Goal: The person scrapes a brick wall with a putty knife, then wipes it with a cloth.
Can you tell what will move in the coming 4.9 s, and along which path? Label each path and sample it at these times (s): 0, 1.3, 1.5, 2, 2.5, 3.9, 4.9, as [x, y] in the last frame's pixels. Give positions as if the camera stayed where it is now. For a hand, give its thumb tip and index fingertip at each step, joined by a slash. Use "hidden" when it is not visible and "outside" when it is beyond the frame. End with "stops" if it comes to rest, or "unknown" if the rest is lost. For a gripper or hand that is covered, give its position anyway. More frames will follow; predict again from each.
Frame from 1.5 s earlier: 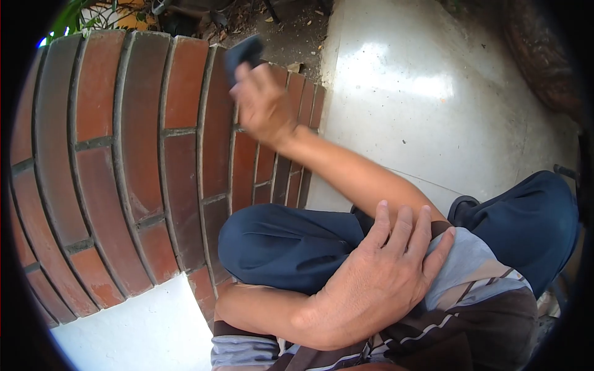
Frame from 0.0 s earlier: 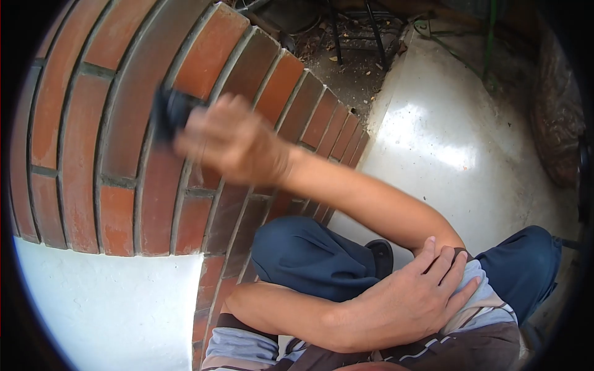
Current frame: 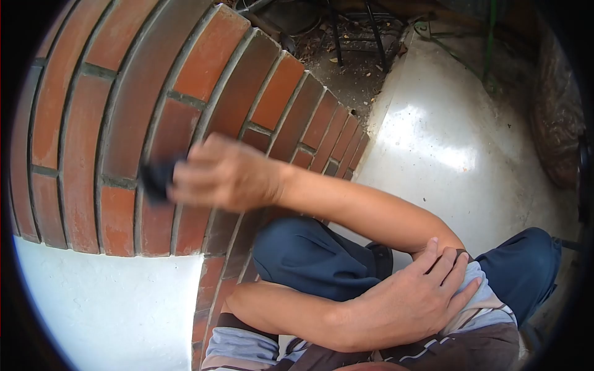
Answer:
dark blue cloth with red stripes: [162, 180] [146, 165] [215, 49] [180, 152] [171, 231] [354, 125] [339, 161]
left hand: [446, 307]/[473, 272] [454, 326]/[480, 287] [452, 333]/[477, 300] [442, 335]/[469, 299] [448, 334]/[471, 299] [435, 322]/[460, 289] [432, 321]/[456, 288]
right hand: [196, 188]/[181, 189] [175, 196]/[161, 201] [235, 88]/[202, 69] [242, 54]/[223, 20] [200, 249]/[190, 255] [351, 144]/[347, 118] [344, 156]/[354, 146]

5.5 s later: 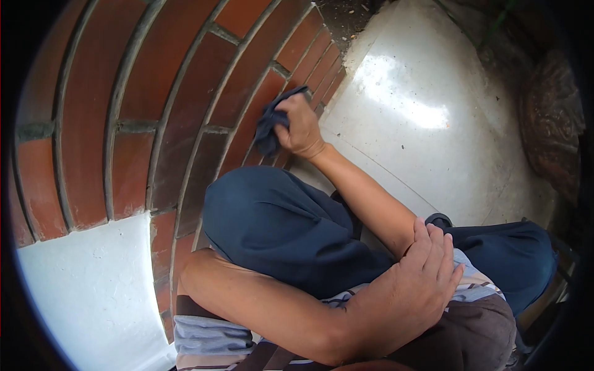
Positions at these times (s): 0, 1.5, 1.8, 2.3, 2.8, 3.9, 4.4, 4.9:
dark blue cloth with red stripes: [275, 119] [165, 50] [131, 188] [154, 41] outside hidden outside [341, 69]
right hand: [275, 119]/[278, 104] [169, 84]/[154, 42] [154, 189]/[138, 212] [170, 117]/[132, 118] outside unknown

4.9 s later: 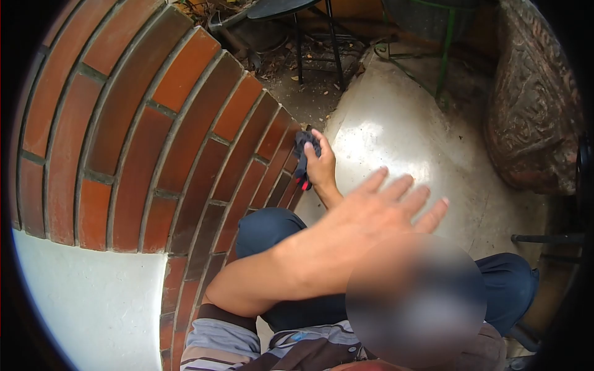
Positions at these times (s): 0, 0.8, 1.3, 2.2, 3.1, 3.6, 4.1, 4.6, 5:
dark blue cloth with red stripes: [305, 153] [336, 105] [317, 119] [354, 120] [346, 139] [358, 133] [392, 111] [388, 117] [365, 127]
left hand: [417, 248]/[440, 196] [337, 120]/[322, 98] [288, 74]/[298, 90] [330, 96]/[328, 100] [329, 115]/[306, 67] [307, 97]/[270, 58] [371, 121]/[360, 115] [350, 104]/[345, 98] [314, 73]/[321, 82]
right hand: [307, 144]/[311, 132] [364, 99]/[337, 66] [343, 116]/[335, 108] [367, 86]/[371, 99] [398, 92]/[392, 88] [413, 99]/[396, 95] [440, 85]/[409, 64] [445, 89]/[415, 65] [426, 83]/[424, 80]

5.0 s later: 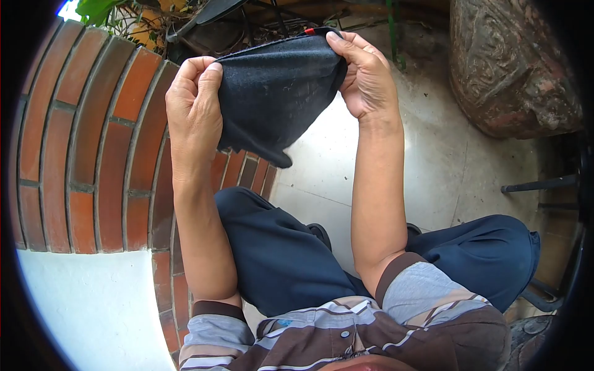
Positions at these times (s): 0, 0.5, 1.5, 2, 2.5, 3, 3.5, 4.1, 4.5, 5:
dark blue cloth with red stripes: [276, 93] [301, 76] [322, 81] [346, 81] [317, 84] [314, 65] [261, 97] [283, 74] [310, 58] [317, 63]
left hand: [216, 60]/[226, 65] [236, 69]/[241, 70] [252, 69]/[258, 77] [265, 100]/[268, 84] [247, 73]/[246, 60] [215, 77]/[218, 74] [162, 91]/[181, 58] [258, 96]/[241, 58] [287, 109]/[285, 87] [294, 103]/[292, 74]
right hand: [330, 36]/[334, 34] [344, 30]/[347, 21] [395, 11]/[402, 0] [416, 10]/outside [412, 19]/[418, 11] [406, 14]/outside [304, 19]/outside [283, 30]/outside [315, 15]/outside [325, 13]/outside

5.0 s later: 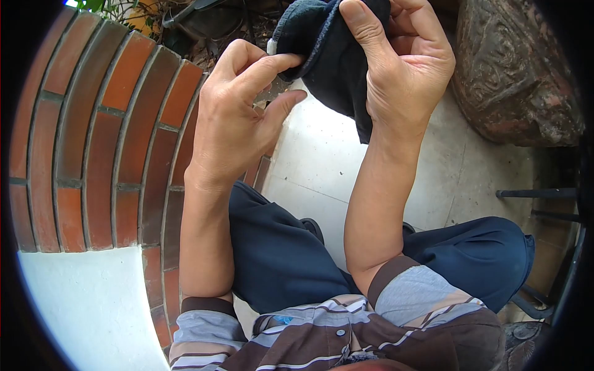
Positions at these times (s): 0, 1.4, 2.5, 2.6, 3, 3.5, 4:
dark blue cloth with red stripes: [329, 56] [267, 86] [274, 100] [276, 102] [302, 97] [287, 85] [268, 89]
left hand: [299, 97]/[300, 65] [221, 53]/[190, 26] [250, 87]/[240, 53] [252, 94]/[246, 61] [257, 93]/[258, 80] [229, 50]/[240, 50] [202, 48]/[219, 52]
right hand: [345, 2]/outside [301, 67]/[316, 25] [292, 104]/[291, 72] [295, 99]/[294, 81] [315, 73]/[315, 58] [313, 57]/[317, 31] [297, 74]/[290, 44]

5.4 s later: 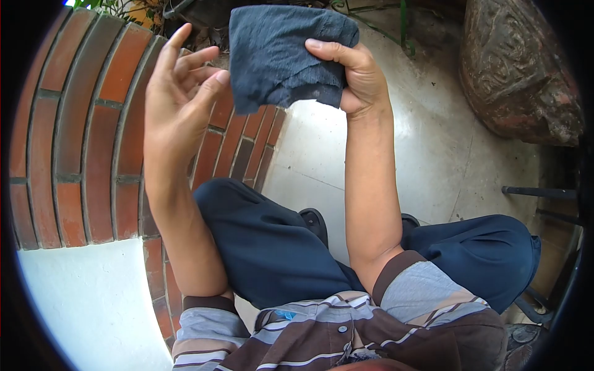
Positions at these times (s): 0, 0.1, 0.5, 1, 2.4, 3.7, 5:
dark blue cloth with red stripes: [288, 56] [306, 55] [285, 89] [228, 220] [255, 200] [283, 117] [273, 139]
left hand: [227, 71]/[192, 29] [204, 82]/[175, 43] [164, 173]/[149, 135] [126, 201]/[120, 158] [97, 245]/[114, 214] [139, 234]/[115, 203] [133, 247]/[123, 212]
right hand: [314, 46]/[303, 33] [324, 44]/[317, 34] [278, 86]/[277, 68] [221, 244]/[216, 218] [238, 203]/[255, 193] [268, 119]/[284, 111] [257, 145]/[272, 133]

